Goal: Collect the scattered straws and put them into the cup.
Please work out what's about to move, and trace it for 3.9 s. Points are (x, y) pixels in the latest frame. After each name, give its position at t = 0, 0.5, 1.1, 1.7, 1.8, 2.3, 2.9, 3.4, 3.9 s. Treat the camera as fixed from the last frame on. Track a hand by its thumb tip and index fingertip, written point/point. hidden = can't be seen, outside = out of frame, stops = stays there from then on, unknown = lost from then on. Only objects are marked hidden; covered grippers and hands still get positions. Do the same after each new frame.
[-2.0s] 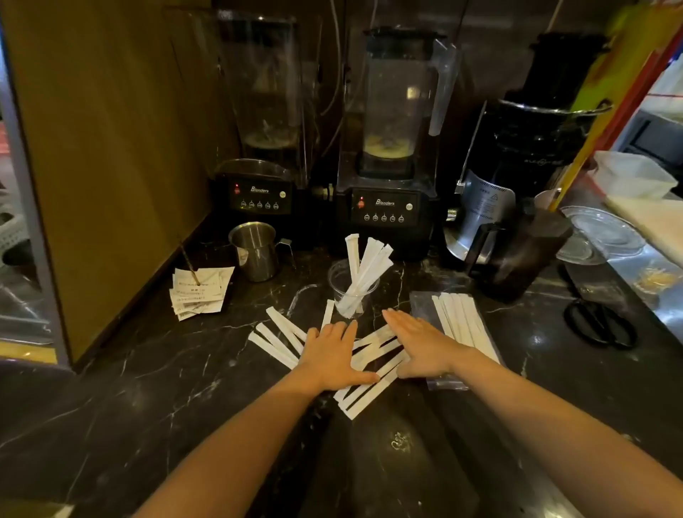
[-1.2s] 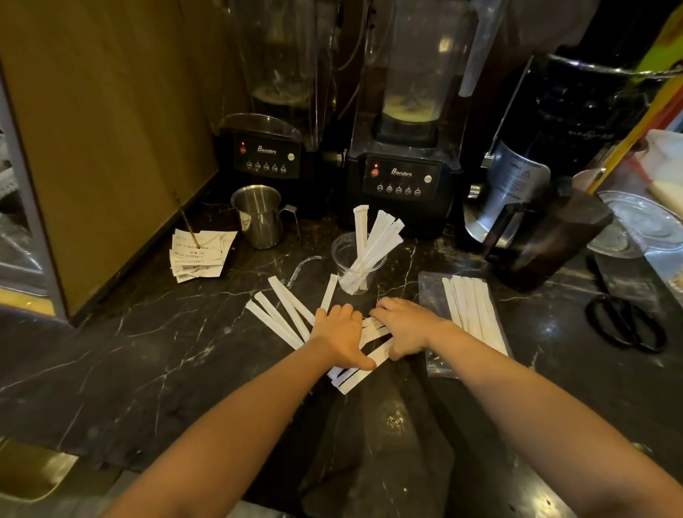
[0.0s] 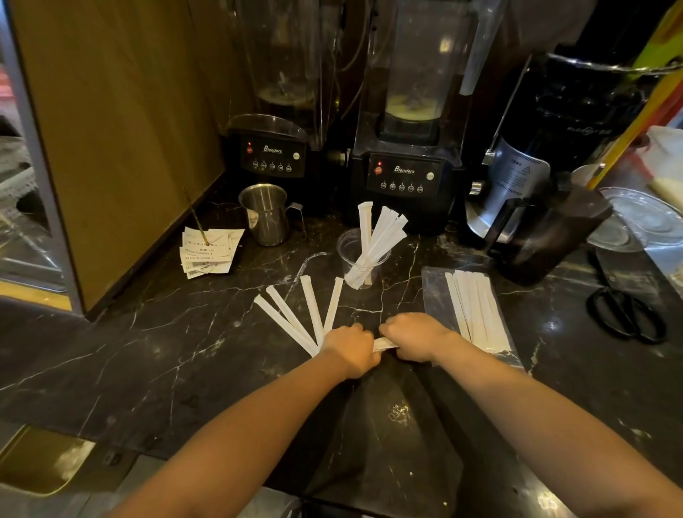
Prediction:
bunch of paper-wrapped straws: (379, 345) (378, 343) (323, 262) (259, 277) (254, 278) (231, 293) (223, 310) (226, 309) (258, 292)
left hand: (381, 345)/(364, 336) (370, 348)/(362, 342) (318, 261)/(291, 206) (270, 226)/(263, 251) (265, 227)/(257, 252) (243, 239)/(239, 266) (237, 259)/(233, 280) (244, 260)/(237, 281) (278, 248)/(273, 265)
right hand: (394, 342)/(384, 332) (392, 341)/(387, 336) (339, 276)/(345, 283) (253, 305)/(254, 309) (249, 305)/(246, 311) (285, 293)/(324, 276) (277, 328)/(308, 299) (296, 314)/(300, 309) (324, 304)/(326, 299)

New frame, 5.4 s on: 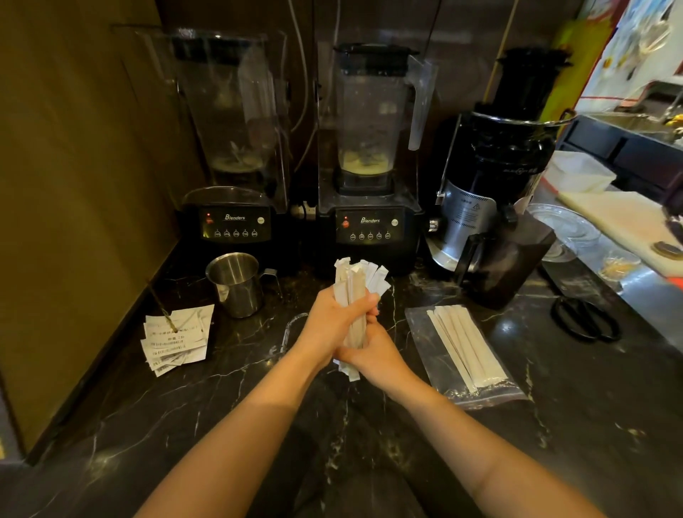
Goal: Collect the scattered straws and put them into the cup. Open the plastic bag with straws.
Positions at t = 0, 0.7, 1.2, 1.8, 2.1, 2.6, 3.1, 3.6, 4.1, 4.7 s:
bunch of paper-wrapped straws: (352, 315) (351, 345) (355, 330) (353, 262) (346, 296) (347, 303) (352, 296) stops
left hand: (375, 295)/(375, 301) (375, 339)/(372, 317) (380, 310)/(381, 307) (371, 236)/(374, 230) (357, 261)/(362, 245) (346, 270)/(353, 258) (344, 278)/(343, 248) (350, 271)/(343, 233) (432, 300)/(425, 257) (474, 401)/(462, 356)
right hand: (326, 344)/(336, 310) (335, 365)/(333, 333) (343, 338)/(345, 317) (331, 264)/(334, 249) (329, 275)/(339, 254) (348, 273)/(344, 247) (347, 290)/(347, 252) (356, 280)/(369, 236) (439, 294)/(459, 253) (494, 377)/(522, 355)

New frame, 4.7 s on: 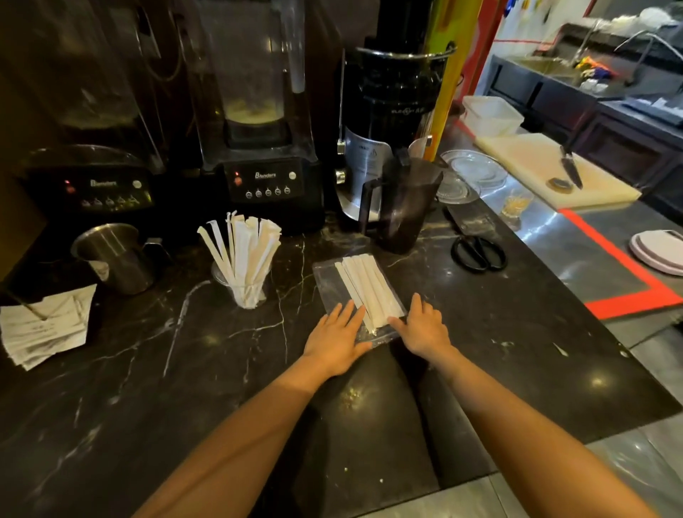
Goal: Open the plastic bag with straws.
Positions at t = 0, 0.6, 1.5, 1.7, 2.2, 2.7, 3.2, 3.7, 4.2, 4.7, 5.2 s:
clear plastic zip bag: (360, 298) (361, 298) (328, 299) (328, 298) (330, 314) (332, 312) (330, 318) (326, 314) (331, 303) (331, 301) (330, 294)
pack of paper-wrapped straws: (368, 290) (372, 292) (340, 293) (331, 293) (332, 299) (333, 305) (334, 312) (332, 311) (329, 310) (328, 313) (325, 300)
left hand: (371, 341)/(363, 302) (373, 337)/(373, 326) (354, 276)/(349, 287) (349, 255)/(349, 271) (345, 250)/(347, 279) (341, 259)/(344, 275) (344, 258)/(344, 280) (333, 256)/(332, 279) (333, 256)/(333, 271) (312, 253)/(302, 266) (300, 246)/(287, 243)
right hand: (390, 316)/(417, 293) (392, 329)/(400, 328) (355, 260)/(350, 279) (343, 245)/(337, 259) (324, 265)/(324, 272) (329, 270)/(329, 274) (328, 269)/(321, 278) (327, 266)/(320, 280) (342, 263)/(335, 273) (365, 264)/(364, 275) (384, 275)/(389, 282)

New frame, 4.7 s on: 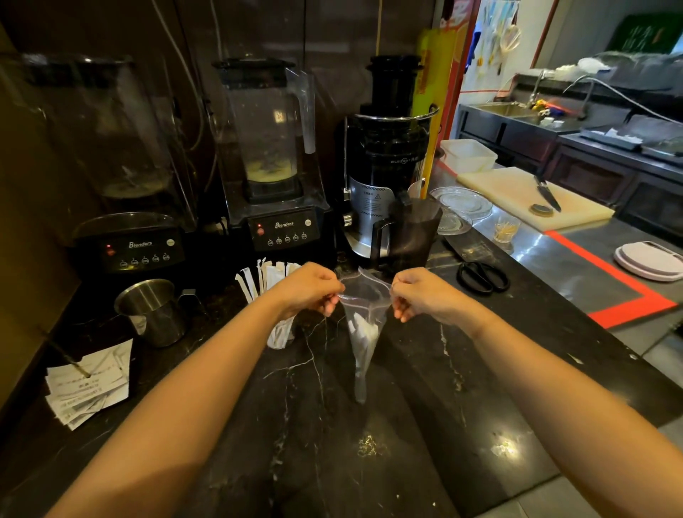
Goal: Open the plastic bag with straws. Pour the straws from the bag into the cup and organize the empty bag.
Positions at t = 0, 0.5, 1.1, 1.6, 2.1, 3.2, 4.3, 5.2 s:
clear plastic zip bag: (364, 329) (362, 322) (358, 314) (360, 325) (321, 263) (257, 256) (252, 167) (364, 210)
pack of paper-wrapped straws: (364, 340) (361, 328) (352, 324) (357, 326) (332, 247) (265, 264) (286, 294) (286, 294)
left hand: (342, 287)/(338, 299) (331, 282)/(323, 280) (360, 265)/(352, 267) (377, 283)/(359, 280) (281, 232)/(282, 239) (250, 249)/(250, 221) (224, 134)/(239, 127) (320, 186)/(309, 178)
right hand: (391, 292)/(392, 302) (409, 301)/(416, 306) (389, 273)/(371, 306) (349, 293)/(336, 301) (328, 233)/(314, 219) (261, 240)/(253, 212) (278, 156)/(277, 136) (404, 208)/(398, 219)

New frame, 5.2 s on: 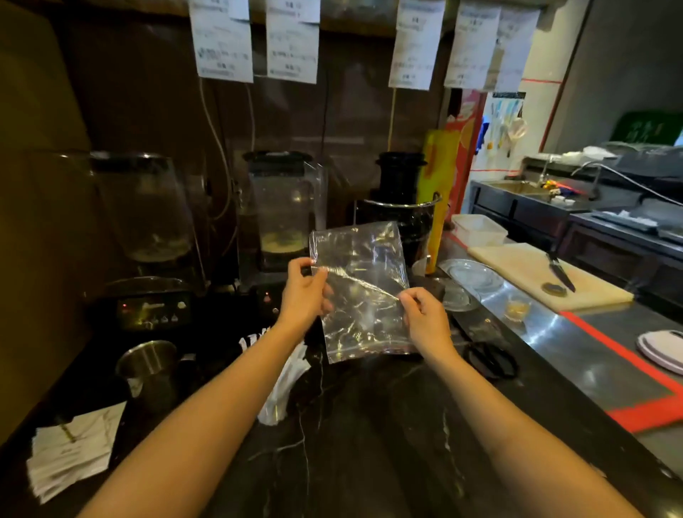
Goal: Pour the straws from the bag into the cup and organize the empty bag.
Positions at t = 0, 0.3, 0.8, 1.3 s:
clear plastic zip bag: (363, 292) (381, 365) (373, 421) (373, 422)
left hand: (323, 268)/(314, 258) (357, 366)/(348, 330) (361, 431)/(344, 405) (369, 453)/(343, 411)
right hand: (402, 292)/(396, 302) (417, 358)/(423, 363) (399, 431)/(405, 416) (395, 447)/(408, 414)

